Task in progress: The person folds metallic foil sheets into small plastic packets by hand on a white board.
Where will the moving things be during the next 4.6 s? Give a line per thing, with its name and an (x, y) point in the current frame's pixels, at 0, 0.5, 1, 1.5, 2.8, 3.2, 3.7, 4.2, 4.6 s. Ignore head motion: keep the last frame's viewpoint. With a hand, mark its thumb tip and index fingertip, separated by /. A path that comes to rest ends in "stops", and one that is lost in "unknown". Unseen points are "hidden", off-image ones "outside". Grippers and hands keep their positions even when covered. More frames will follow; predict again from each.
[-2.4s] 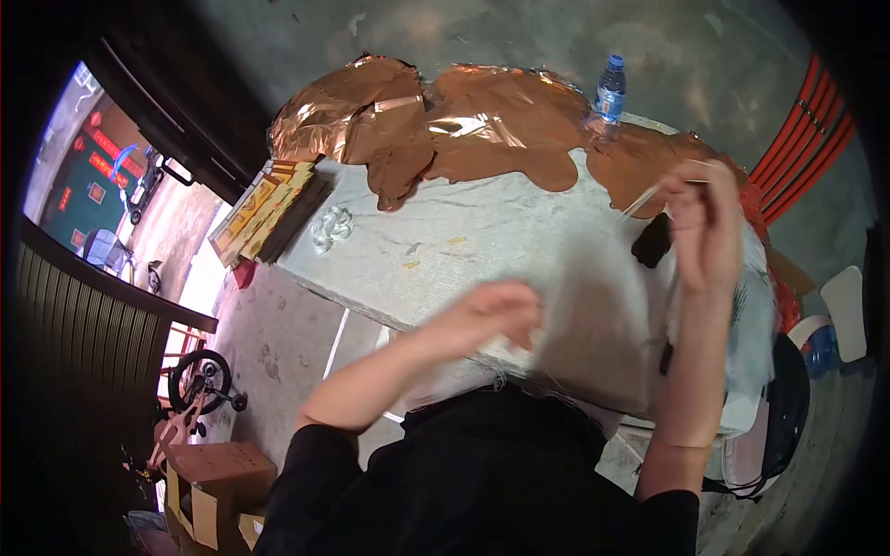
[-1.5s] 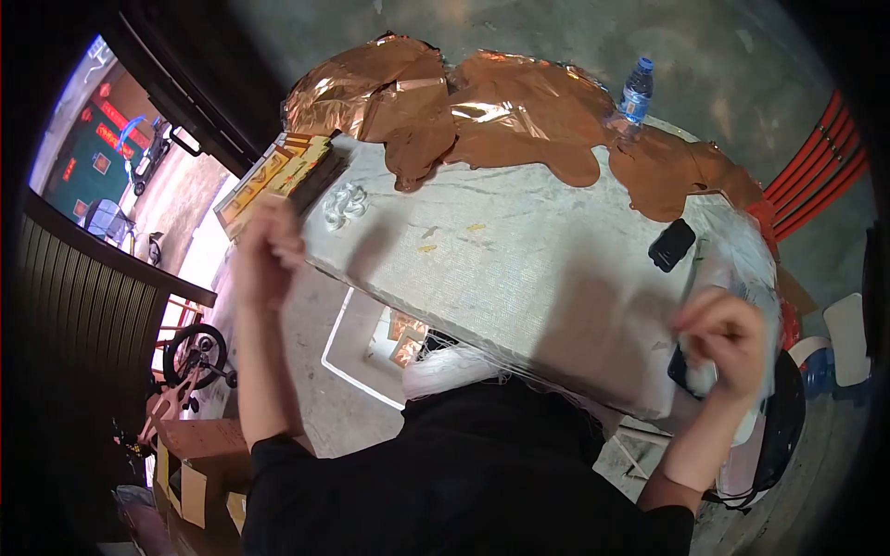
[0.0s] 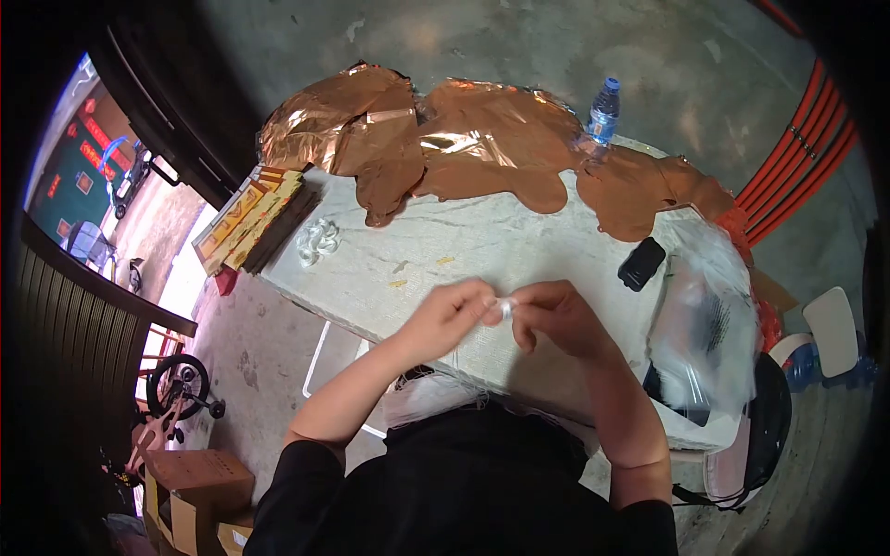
white string: (503, 306) (496, 302) (513, 282) (504, 299) (297, 234) hidden hidden hidden hidden
large copper foil sheet: (489, 139) (489, 139) (489, 139) (489, 139) (489, 139) (490, 140) (495, 145) (502, 139) (506, 106)
left hand: (486, 296)/(487, 306) (485, 287)/(488, 296) (504, 307)/(503, 319) (496, 292)/(494, 303) (286, 232)/(284, 226) (442, 140)/(437, 128) (464, 136)/(449, 127) (472, 154)/(469, 145) (461, 99)/(460, 87)
right hand: (517, 308)/(502, 319) (514, 300)/(496, 300) (520, 289)/(505, 291) (510, 302)/(513, 317) (506, 294)/(495, 296) (495, 300)/(488, 302) (481, 236)/(485, 207) (498, 204)/(511, 174) (511, 174)/(525, 141)

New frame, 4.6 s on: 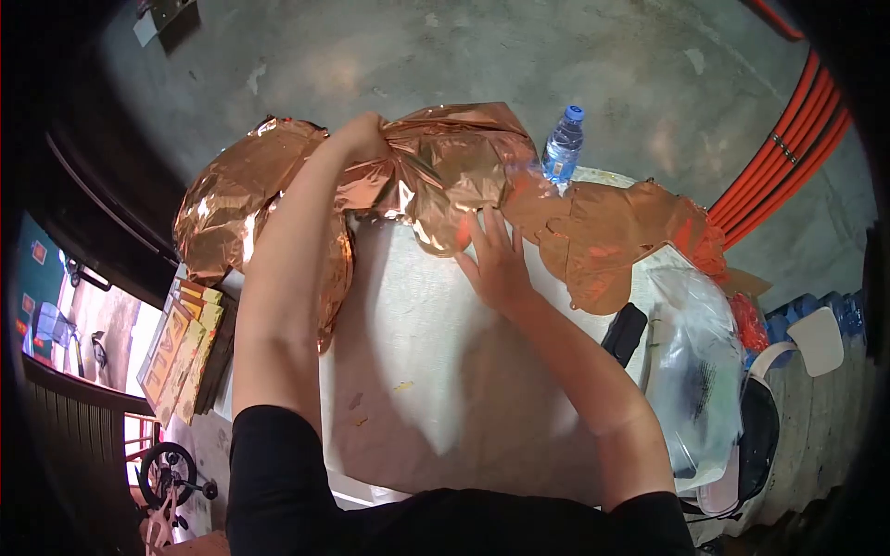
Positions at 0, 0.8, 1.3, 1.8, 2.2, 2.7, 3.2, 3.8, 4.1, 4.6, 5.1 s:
white string: hidden hidden hidden hidden hidden hidden (369, 508) (556, 492) (381, 530) (322, 523) (266, 540)
large copper foil sheet: (445, 160) (432, 158) (403, 178) stops
left hand: (388, 161)/(385, 142) (402, 183)/(405, 153) (377, 410)/(387, 396) (405, 460)/(404, 444) (413, 445)/(410, 423) (389, 457)/(386, 439) (360, 508)/(358, 508) (307, 512)/(319, 519) (153, 467)/(164, 481) (148, 473)/(157, 485) (149, 452)/(165, 476)
right hand: (462, 255)/(474, 212) (492, 231)/(495, 187) (484, 320)/(477, 270) (460, 387)/(458, 355) (462, 386)/(458, 357) (463, 384)/(460, 357) (413, 500)/(395, 481) (717, 392)/(685, 399) (730, 415)/(719, 426) (741, 407)/(750, 412) (608, 474)/(606, 461)

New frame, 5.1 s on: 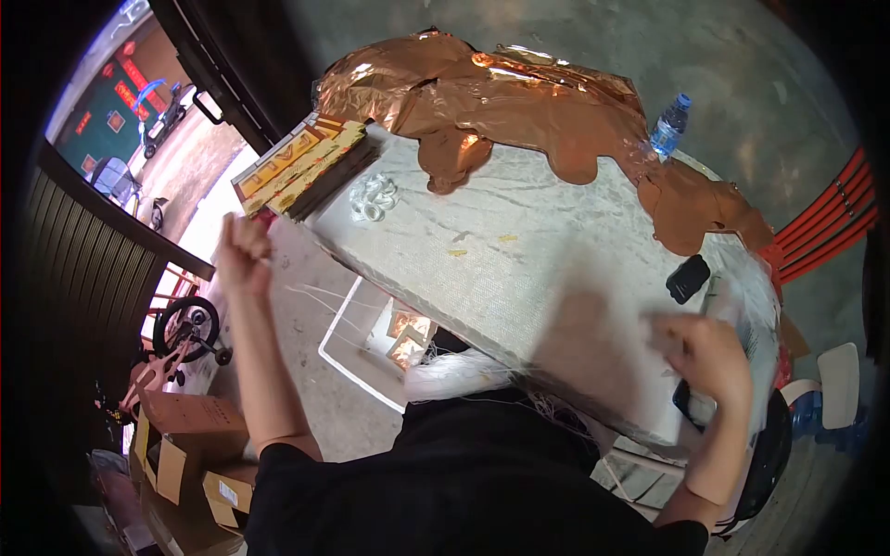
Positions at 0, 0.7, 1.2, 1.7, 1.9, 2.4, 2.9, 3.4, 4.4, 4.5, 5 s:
white string: (334, 295) (548, 281) (562, 283) (568, 273) (571, 273) (583, 253) (578, 254) (564, 275) (391, 193) (381, 193) hidden
left hand: (229, 213)/(230, 242) (549, 293)/(545, 286) (564, 291)/(554, 301) (553, 248)/(550, 268) (560, 257)/(560, 275) (568, 268)/(566, 286) (558, 264)/(555, 280) (564, 275)/(554, 273) (399, 198)/(389, 198) (380, 192)/(372, 186) (424, 340)/(425, 342)
right hand: (673, 352)/(674, 337) (550, 282)/(549, 304) (571, 268)/(557, 269) (584, 282)/(567, 293) (578, 278)/(564, 284) (592, 257)/(575, 254) (590, 264)/(572, 258) (564, 291)/(562, 291) (561, 273)/(546, 267) (557, 277)/(542, 273) (555, 280)/(541, 278)

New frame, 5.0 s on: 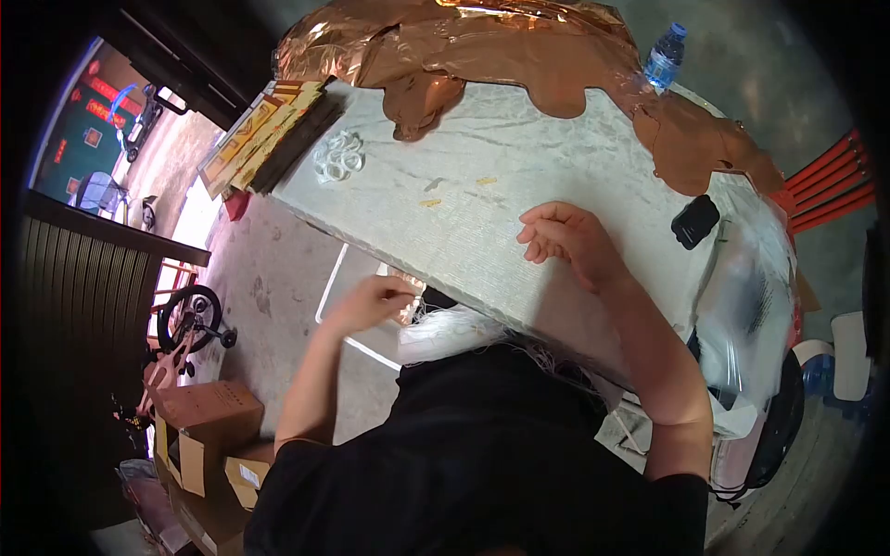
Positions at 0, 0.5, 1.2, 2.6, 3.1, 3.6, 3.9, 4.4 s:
white string: hidden hidden (482, 226) (440, 179) (644, 124) (421, 161) (445, 147) (574, 110)
left hand: (406, 300)/(408, 302) (428, 308)/(431, 304) (475, 193)/(483, 190) (186, 180)/(195, 182) (305, 160)/(326, 171) (409, 47)/(439, 68) (394, 68)/(425, 83) (549, 146)/(571, 170)
right hand: (540, 225)/(524, 223) (541, 226)/(525, 226) (539, 195)/(521, 205) (707, 261)/(712, 264) (786, 147)/(783, 145) (420, 212)/(427, 207) (456, 97)/(445, 128) outside

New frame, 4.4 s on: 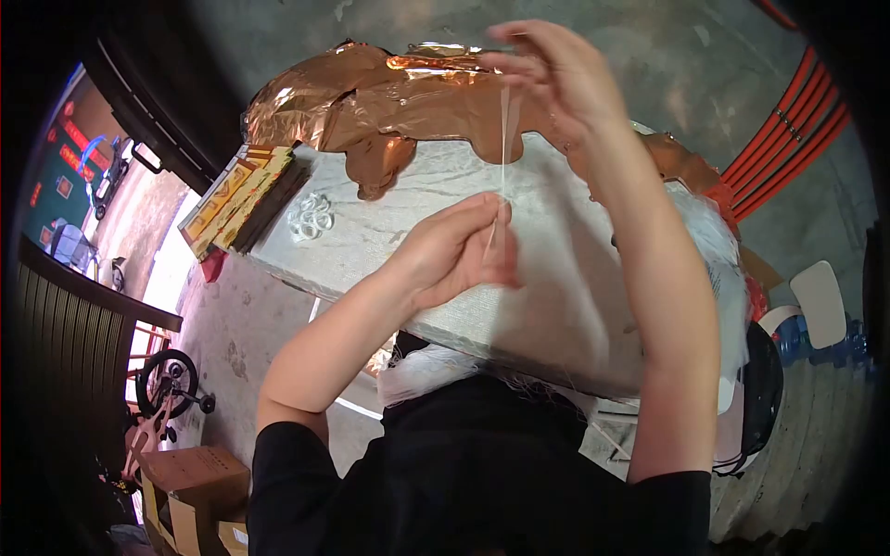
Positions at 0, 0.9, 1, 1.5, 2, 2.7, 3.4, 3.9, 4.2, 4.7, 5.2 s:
white string: (503, 160) (402, 146) (403, 163) (500, 159) (502, 238) (524, 201) (520, 218) (506, 237) (490, 252) (307, 207) hidden
left hand: (487, 191)/(506, 207) (387, 121)/(384, 152) (367, 137)/(367, 164) (462, 140)/(507, 126) (484, 217)/(485, 225) (516, 231)/(514, 246) (512, 233)/(513, 246) (503, 236)/(511, 232) (477, 244)/(476, 243) (307, 217)/(300, 201) (323, 192)/(325, 172)
right hand: (532, 23)/(510, 25) (429, 182)/(414, 165) (438, 196)/(431, 197) (509, 129)/(492, 145) (520, 251)/(510, 256) (536, 244)/(516, 233) (528, 239)/(508, 230) (515, 241)/(507, 253) (522, 226)/(505, 232) (486, 251)/(481, 252) (458, 152)/(461, 124)

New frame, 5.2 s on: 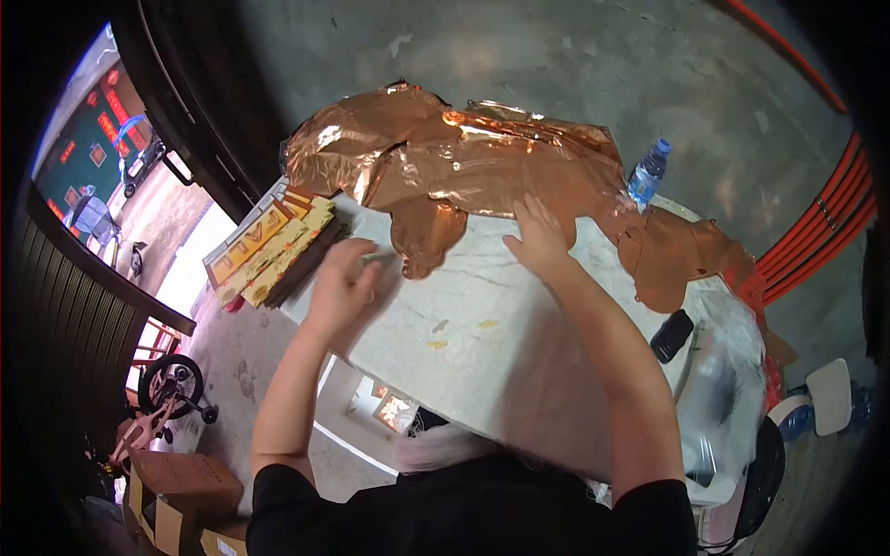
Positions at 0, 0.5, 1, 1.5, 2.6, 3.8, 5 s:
copper foil letter A: (364, 156) (372, 167) (365, 140) (534, 296) (510, 335) (520, 328) (520, 328)
copper foil letter with straight stem: (508, 190) (508, 190) (508, 190) (508, 190) (526, 192) (584, 171) (561, 338)
left hand: (368, 270)/(373, 248) (395, 230)/(390, 228) (310, 98)/(313, 97) (565, 378)/(579, 355) (475, 214)/(480, 205) (518, 206)/(534, 189) (501, 251)/(515, 230)
right hand: (511, 236)/(518, 205) (509, 227)/(516, 197) (510, 228)/(515, 197) (582, 239)/(579, 219) (548, 298)/(562, 258) (628, 144)/(619, 128) (560, 432)/(526, 390)

